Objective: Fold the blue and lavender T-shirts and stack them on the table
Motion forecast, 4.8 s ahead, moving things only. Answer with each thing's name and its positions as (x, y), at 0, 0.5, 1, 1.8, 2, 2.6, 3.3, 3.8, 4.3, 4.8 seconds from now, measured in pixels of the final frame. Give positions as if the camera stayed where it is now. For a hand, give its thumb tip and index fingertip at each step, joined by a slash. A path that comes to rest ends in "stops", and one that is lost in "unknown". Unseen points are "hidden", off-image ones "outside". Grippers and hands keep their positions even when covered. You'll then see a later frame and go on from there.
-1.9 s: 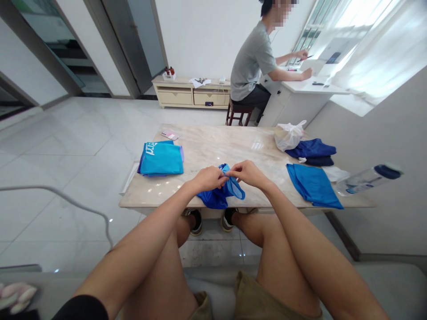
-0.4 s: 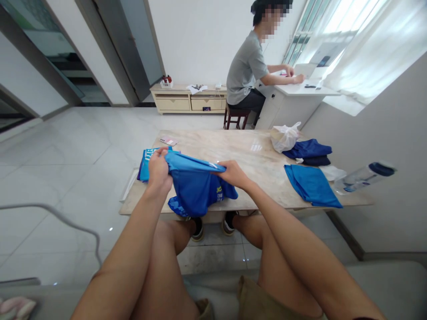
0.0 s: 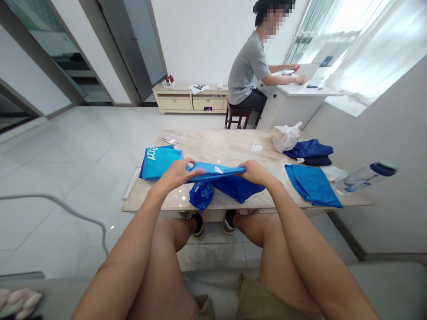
blue Yantai Marathon T-shirt: (223, 182) (220, 136) (224, 155) (225, 100) (236, 54) (222, 167) (222, 174) (223, 191) (231, 178) (229, 186)
left hand: (205, 172)/(196, 170) (168, 127)/(169, 115) (188, 147)/(187, 145) (150, 56)/(156, 44) (140, 1)/outside (195, 195)/(197, 189) (200, 193)/(198, 189) (203, 188)/(197, 179) (215, 153)/(211, 146) (204, 190)/(199, 186)
right hand: (238, 174)/(237, 176) (277, 128)/(269, 117) (265, 156)/(263, 146) (310, 68)/(305, 59) (373, 14)/(365, 7) (258, 185)/(259, 187) (244, 194)/(244, 184) (244, 185)/(243, 176) (249, 158)/(254, 151) (257, 199)/(262, 195)

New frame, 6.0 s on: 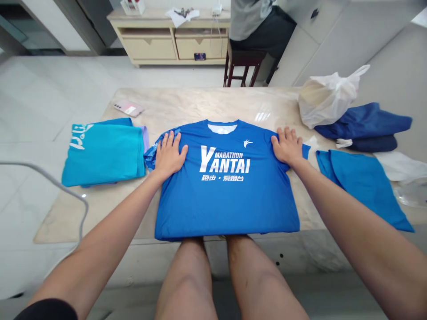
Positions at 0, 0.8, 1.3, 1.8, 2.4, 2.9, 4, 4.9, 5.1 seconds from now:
blue Yantai Marathon T-shirt: (225, 180) (217, 177) (224, 176) (229, 182) (229, 185) (226, 185) (222, 184) (232, 188) (228, 188)
left hand: (186, 145)/(179, 132) (173, 188)/(168, 171) (186, 174)/(182, 159) (189, 184)/(188, 166) (202, 169)/(200, 156) (189, 173)/(184, 155) (160, 175)/(153, 178) (202, 190)/(203, 172) (195, 187)/(196, 169)
right hand: (273, 135)/(279, 128) (288, 164)/(292, 169) (300, 145)/(303, 148) (307, 162)/(311, 164) (301, 167)/(307, 167) (314, 170)/(316, 170) (301, 181)/(293, 177) stops

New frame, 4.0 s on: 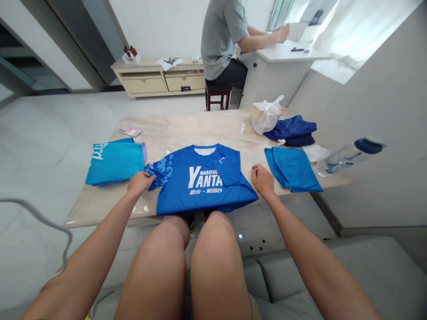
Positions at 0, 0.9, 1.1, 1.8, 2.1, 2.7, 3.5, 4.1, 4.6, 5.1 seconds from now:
blue Yantai Marathon T-shirt: (204, 180) (209, 180) (206, 181) (207, 180) (208, 178) (203, 167) (206, 174) (204, 171) (206, 171) (210, 172)
left hand: (156, 176)/(151, 178) (187, 183)/(188, 171) (182, 181)/(183, 169) (172, 159)/(167, 160) (177, 152)/(173, 152) (167, 158)/(163, 157) (173, 203)/(174, 198) (197, 204)/(199, 189) (194, 208)/(194, 203) (207, 212)/(206, 205)
right hand: (255, 170)/(252, 169) (255, 170)/(252, 170) (256, 170)/(253, 169) (237, 157)/(241, 160) (230, 146)/(236, 146) (243, 153)/(241, 151) (244, 184)/(247, 175) (238, 184)/(232, 175) (248, 178)/(250, 174) (252, 183)/(254, 184)

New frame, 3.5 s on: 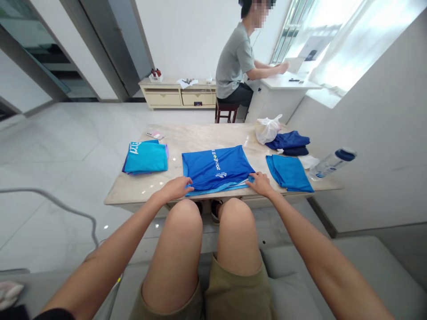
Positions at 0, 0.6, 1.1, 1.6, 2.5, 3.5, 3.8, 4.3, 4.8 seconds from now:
blue Yantai Marathon T-shirt: (218, 171) (216, 169) (217, 170) (220, 171) (214, 174) (213, 180) (208, 181) (210, 181) (208, 165)
left hand: (192, 189)/(192, 187) (210, 193)/(211, 183) (207, 196)/(206, 194) (218, 200)/(216, 196) (250, 177)/(242, 173) (207, 185)/(207, 188) (188, 195)/(186, 196) (200, 177)/(195, 178) (193, 155)/(191, 158)
right hand: (248, 182)/(250, 176) (242, 181)/(238, 174) (251, 178)/(253, 175) (254, 182)/(256, 184) (240, 167)/(242, 175) (211, 153)/(213, 153) (199, 160)/(201, 157) (220, 178)/(225, 176) (224, 152)/(227, 156)

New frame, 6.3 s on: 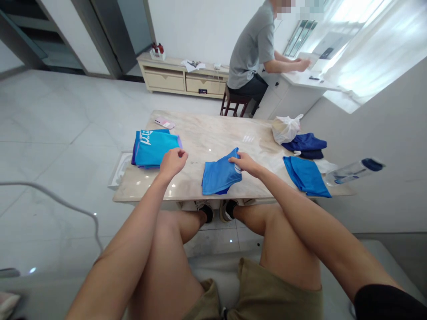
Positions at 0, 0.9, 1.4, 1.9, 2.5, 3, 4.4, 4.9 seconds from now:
blue Yantai Marathon T-shirt: (222, 174) (161, 147) stops
bright blue T-shirt with chest crest: (306, 176) (306, 176) (306, 176) (306, 176) (310, 173) (284, 154) (259, 119) (255, 137)
left hand: (186, 155)/(187, 157) (129, 155)/(133, 152) (192, 152)/(195, 152) (254, 157)/(252, 157) (272, 166)/(267, 168) (244, 163)/(240, 155) (101, 25)/(92, 5) (159, 89)/(155, 86)
right hand: (229, 161)/(231, 162) (164, 182)/(168, 184) (254, 169)/(252, 170) (287, 176)/(284, 173) (306, 181)/(303, 180) (320, 130)/(313, 135) outside (410, 101)/(396, 89)

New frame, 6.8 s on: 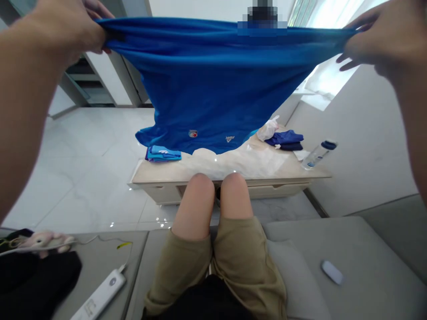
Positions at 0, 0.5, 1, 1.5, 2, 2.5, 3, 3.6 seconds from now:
bright blue T-shirt with chest crest: (213, 84) (234, 148) (216, 136) (222, 160) (219, 165) (223, 168) (217, 164) (217, 157)

